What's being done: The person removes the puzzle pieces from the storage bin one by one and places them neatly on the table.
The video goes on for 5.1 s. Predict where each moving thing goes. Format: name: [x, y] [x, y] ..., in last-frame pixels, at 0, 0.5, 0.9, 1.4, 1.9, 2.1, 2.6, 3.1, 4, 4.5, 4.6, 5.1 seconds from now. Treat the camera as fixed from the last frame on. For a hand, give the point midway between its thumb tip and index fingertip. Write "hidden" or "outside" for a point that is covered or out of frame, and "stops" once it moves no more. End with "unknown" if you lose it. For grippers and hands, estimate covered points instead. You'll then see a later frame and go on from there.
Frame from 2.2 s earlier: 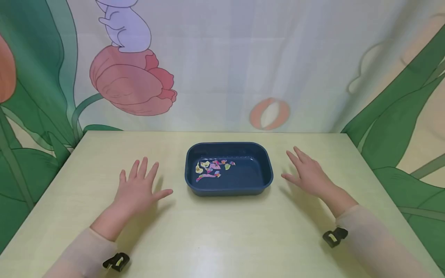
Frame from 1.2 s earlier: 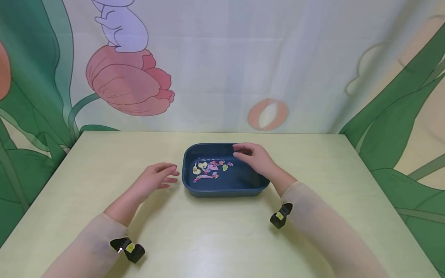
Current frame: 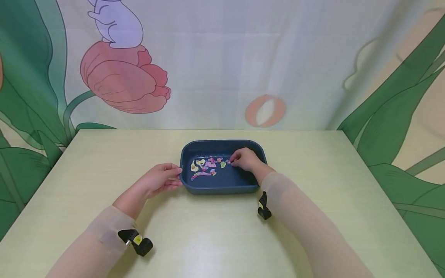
small purple puzzle piece: [228, 161] [227, 164] [226, 165] [225, 167] [224, 168] [222, 166] [220, 160] [233, 159] [260, 157] [272, 155] [273, 155] [275, 157]
right hand: [230, 161] [226, 162] [226, 164] [224, 165] [223, 166] [222, 164] [221, 160] [232, 158] [257, 156] [267, 155] stops

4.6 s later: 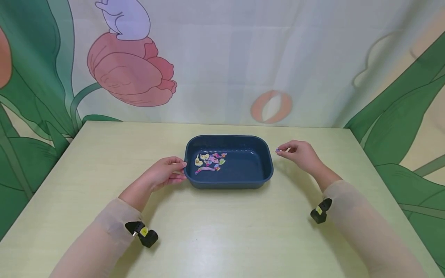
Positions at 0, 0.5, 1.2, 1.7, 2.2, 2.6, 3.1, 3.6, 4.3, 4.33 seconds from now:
right hand: [273, 151] [275, 153] [271, 155] [269, 139] [242, 140] [226, 142] [220, 156] [223, 158] [219, 163] [219, 163]

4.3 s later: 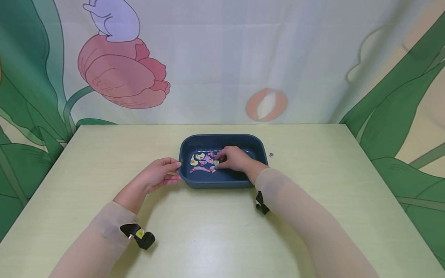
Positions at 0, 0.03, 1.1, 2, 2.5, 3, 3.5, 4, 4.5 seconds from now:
light green puzzle piece: [217, 163] [217, 163] [215, 156] [222, 153] [231, 154] [241, 152] [249, 153] [257, 150] [266, 149]
right hand: [216, 162] [216, 162] [215, 156] [222, 153] [229, 154] [238, 152] [246, 152] [253, 150] [261, 149]

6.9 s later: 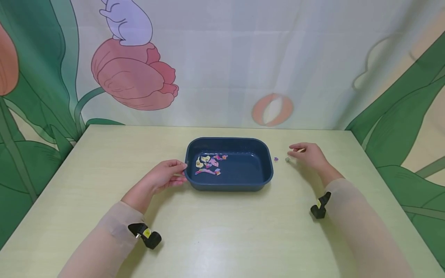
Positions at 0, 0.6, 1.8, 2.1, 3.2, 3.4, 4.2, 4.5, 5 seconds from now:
pink, blue and orange puzzle piece: [218, 171] [218, 171] [218, 171] [218, 171] [217, 172] [217, 172] [215, 167] [216, 161] [223, 160]
right hand: [283, 149] [260, 141] [220, 166] [220, 168] [219, 170] [219, 170] [217, 165] [218, 160] [224, 160]

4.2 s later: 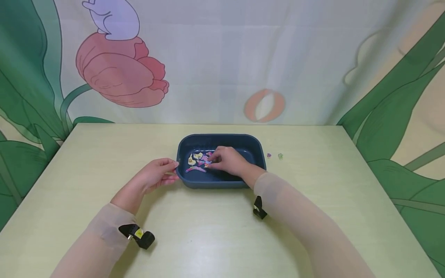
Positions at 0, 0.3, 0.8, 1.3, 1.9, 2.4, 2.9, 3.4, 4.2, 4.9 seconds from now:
pink, blue and orange puzzle piece: [207, 164] [208, 158] [215, 157] [225, 156] [236, 154] [247, 154] [254, 155] [261, 155] [285, 155] [295, 158]
right hand: [209, 163] [210, 157] [217, 157] [226, 157] [236, 155] [246, 155] [252, 156] [258, 155] [280, 154] [288, 157]

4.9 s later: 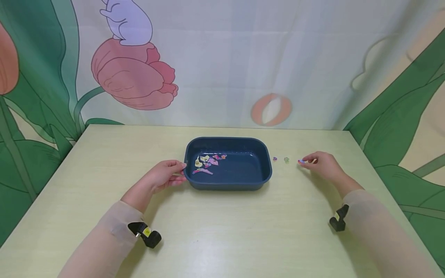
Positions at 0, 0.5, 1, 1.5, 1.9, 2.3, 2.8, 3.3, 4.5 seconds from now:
right hand: [294, 161] [295, 161] [294, 160] [294, 160] [292, 157] [282, 152] [264, 150] [249, 151] [222, 153]

